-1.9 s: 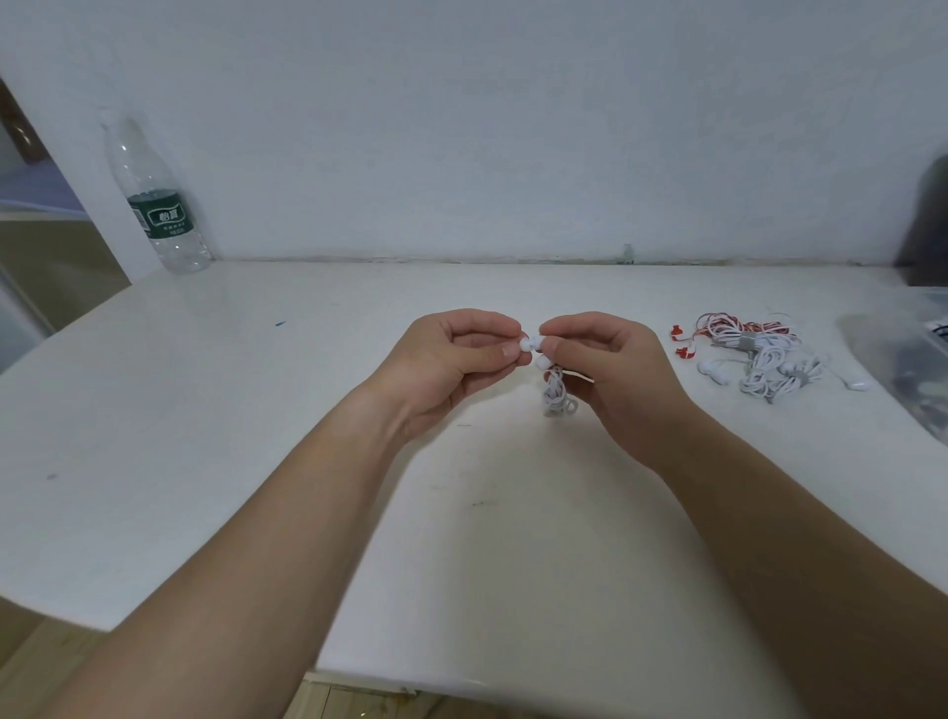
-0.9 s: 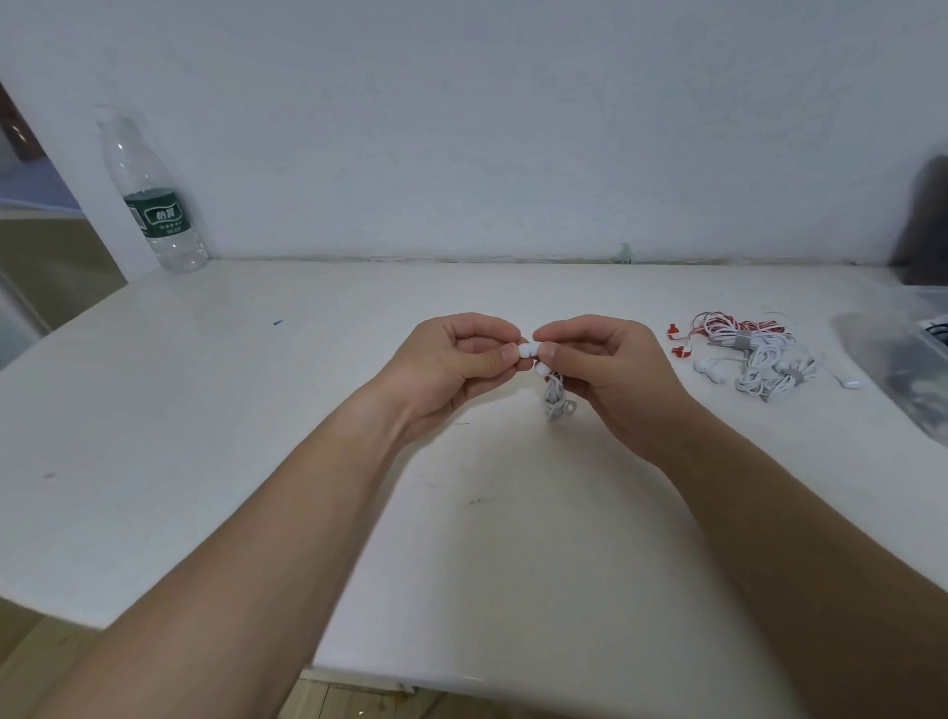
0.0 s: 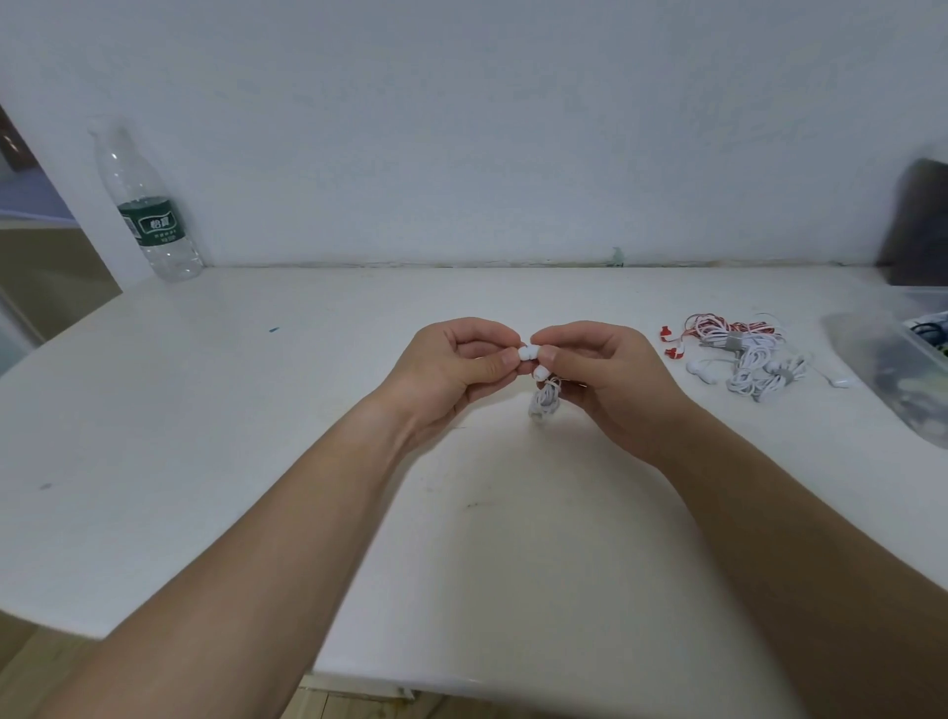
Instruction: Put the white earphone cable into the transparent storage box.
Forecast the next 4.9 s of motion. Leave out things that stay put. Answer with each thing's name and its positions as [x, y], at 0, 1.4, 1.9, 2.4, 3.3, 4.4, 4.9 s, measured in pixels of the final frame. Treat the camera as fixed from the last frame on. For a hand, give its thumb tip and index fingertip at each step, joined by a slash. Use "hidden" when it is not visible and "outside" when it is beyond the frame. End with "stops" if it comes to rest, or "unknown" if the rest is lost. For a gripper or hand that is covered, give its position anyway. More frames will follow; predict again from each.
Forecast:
white earphone cable: [545, 393] [856, 312] outside hidden hidden hidden hidden
white earphone cable: [757, 372] hidden hidden hidden [745, 368] [791, 285] [608, 271]
left hand: [516, 359]/[517, 343] [847, 335]/[862, 295] outside outside/[931, 329] [692, 378]/[729, 365] [670, 390]/[678, 375] [442, 336]/[466, 332]
right hand: [539, 354]/[533, 344] [902, 293]/[909, 272] outside outside/[922, 303] [774, 375]/[759, 363] [801, 296]/[810, 254] [599, 278]/[602, 253]

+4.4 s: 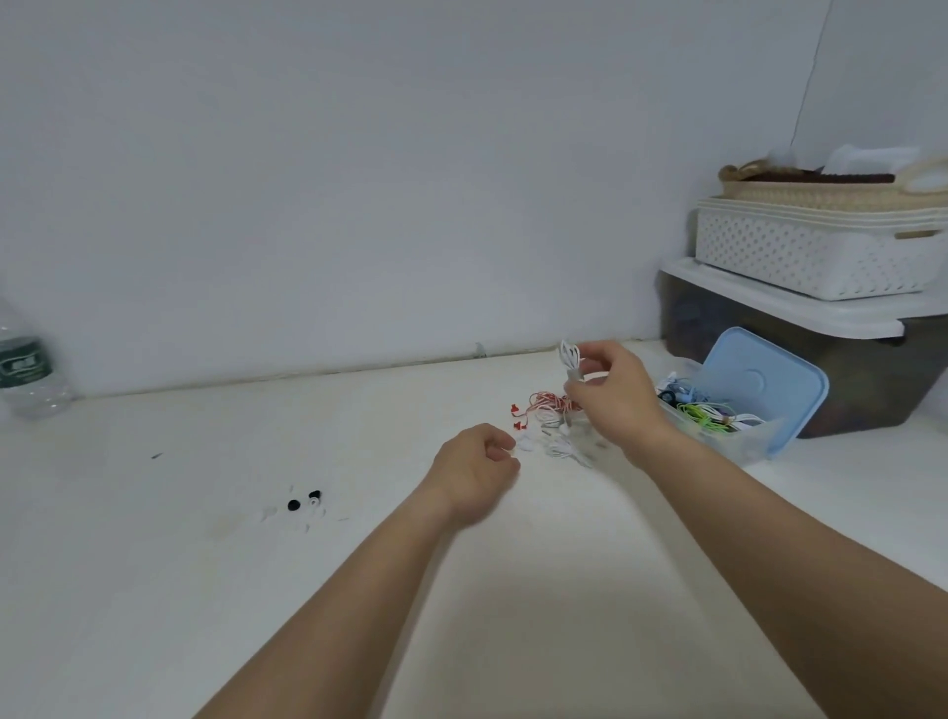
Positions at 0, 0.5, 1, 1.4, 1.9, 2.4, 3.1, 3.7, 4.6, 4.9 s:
white earphone cable: [572, 369] [443, 374] [400, 437] [420, 451] [396, 476] [421, 471] [419, 476] [425, 478] stops
black ear tip: [293, 506] hidden hidden hidden [363, 414] [380, 415] [387, 416] [390, 422] [387, 428] [389, 433]
left hand: [507, 457]/[513, 444] [320, 440]/[341, 434] [285, 501]/[298, 495] [290, 478]/[306, 475] [357, 420]/[368, 405] [377, 421]/[380, 404] [385, 426]/[383, 408] [386, 429]/[384, 414] [385, 431]/[387, 423] [387, 435]/[389, 427]
right hand: [574, 377]/[573, 349] [437, 381]/[437, 362] [394, 441]/[401, 428] [429, 457]/[422, 445] [383, 480]/[376, 478] [415, 411]/[411, 416] [408, 418]/[406, 413] [411, 422]/[408, 418] [405, 428]/[405, 427] [408, 433]/[405, 431]

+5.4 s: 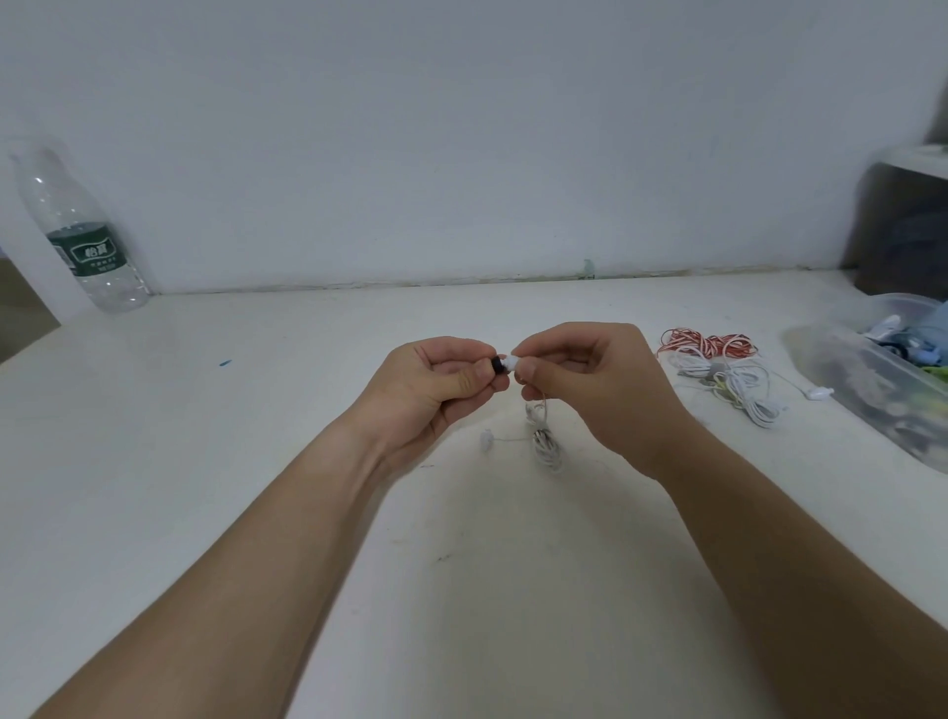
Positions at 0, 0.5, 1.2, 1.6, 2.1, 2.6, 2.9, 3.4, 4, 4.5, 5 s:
white earphone cable: [542, 437] [546, 442] [544, 443] [548, 443] [545, 446] [567, 437] [565, 435] [545, 439] [553, 449] [538, 458] [537, 462]
black ear tip: [498, 365] [500, 370] [500, 372] [505, 372] [510, 366] [544, 349] [541, 359] [506, 424] stops
left hand: [491, 369]/[492, 355] [493, 372]/[497, 360] [494, 375]/[499, 362] [500, 376]/[507, 361] [507, 360]/[506, 364] [490, 422]/[517, 430] [518, 462]/[529, 447] [507, 396]/[509, 409] [483, 380]/[492, 386] [394, 386]/[401, 393] [401, 420]/[404, 421]
right hand: [521, 367]/[515, 360] [521, 372]/[516, 367] [520, 373]/[515, 365] [524, 371]/[516, 364] [526, 370]/[520, 361] [556, 353]/[551, 348] [557, 361]/[532, 356] [513, 404]/[508, 408] [500, 377]/[490, 376] [499, 365]/[484, 375] [494, 374]/[481, 387]

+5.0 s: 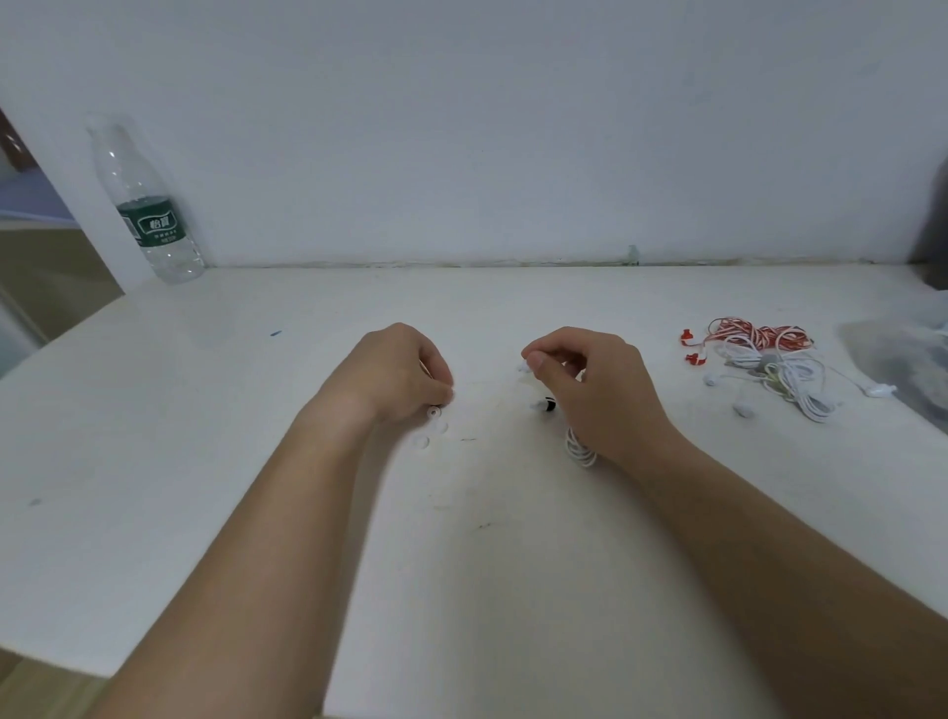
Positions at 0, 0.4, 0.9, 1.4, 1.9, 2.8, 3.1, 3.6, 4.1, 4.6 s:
black ear tip: [437, 406] [477, 350] [514, 337] [521, 341] [525, 340] [526, 350] stops
left hand: [443, 395]/[447, 395] [471, 338]/[471, 332] [502, 339]/[514, 317] [515, 348]/[515, 319] [514, 352]/[518, 323] [519, 357]/[525, 337] stops
right hand: [538, 354]/[524, 365] [541, 348]/[529, 350] [550, 338]/[540, 339] [551, 336]/[544, 335] [550, 340]/[542, 339] [548, 345]/[541, 348] [544, 350]/[541, 349] [549, 344]/[543, 344] [545, 354]/[537, 356] [547, 348]/[541, 350]

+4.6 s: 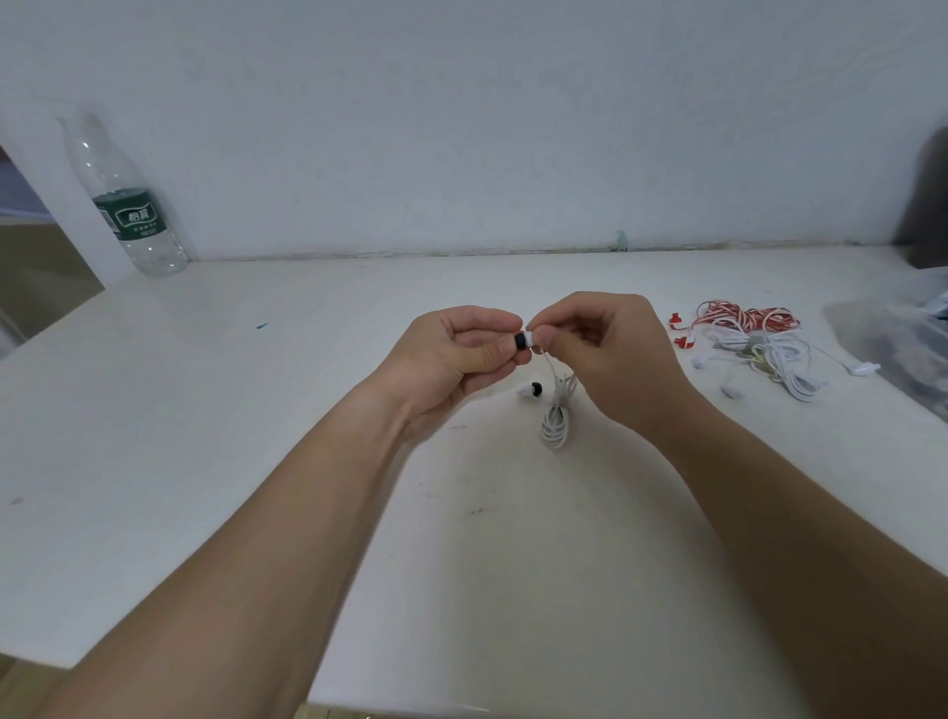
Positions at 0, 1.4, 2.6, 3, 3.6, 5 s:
white earphone cable: [557, 412] [558, 413] [650, 395] outside outside outside
white earphone cable: [782, 368] [782, 368] [782, 368] hidden hidden [739, 266]
black ear tip: [520, 341] [532, 353] hidden outside hidden hidden
left hand: [513, 348]/[517, 327] [512, 349]/[529, 344] [638, 378]/[645, 367] [921, 286]/outside outside/[927, 318] [676, 311]/[690, 318]
right hand: [535, 333]/[529, 335] [549, 337]/[540, 338] [666, 365]/[671, 339] outside outside [763, 283]/[769, 260]

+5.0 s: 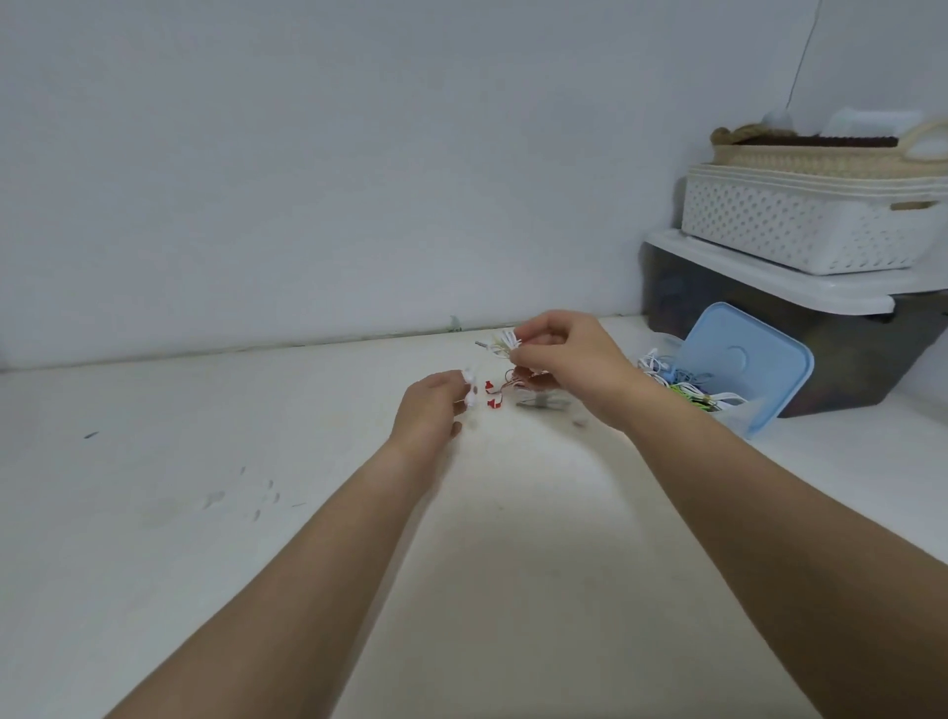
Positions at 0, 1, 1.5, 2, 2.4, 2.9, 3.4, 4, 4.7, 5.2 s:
white earphone cable: [505, 347] [369, 443] [408, 445] [369, 452] [331, 456] [333, 458] [353, 453] [352, 454] [358, 456] [360, 459]
white ear tip: hidden hidden hidden [271, 497] [278, 478] [287, 454] [302, 415] [309, 417] [315, 416] [318, 420]
left hand: [466, 383]/[477, 388] [354, 456]/[369, 445] [374, 473]/[370, 448] [230, 441]/[241, 431] [275, 501]/[270, 494] [275, 456]/[279, 454] [303, 424]/[294, 405] [313, 427]/[303, 408] [308, 425]/[304, 407] [315, 428]/[321, 413]
right hand: [513, 359]/[515, 343] [364, 444]/[358, 434] [397, 408]/[373, 406] [343, 412]/[324, 411] [311, 417]/[300, 413] [320, 432]/[312, 422] [326, 410]/[327, 401] [324, 414]/[325, 408] [322, 416]/[325, 412] [333, 420]/[320, 416]

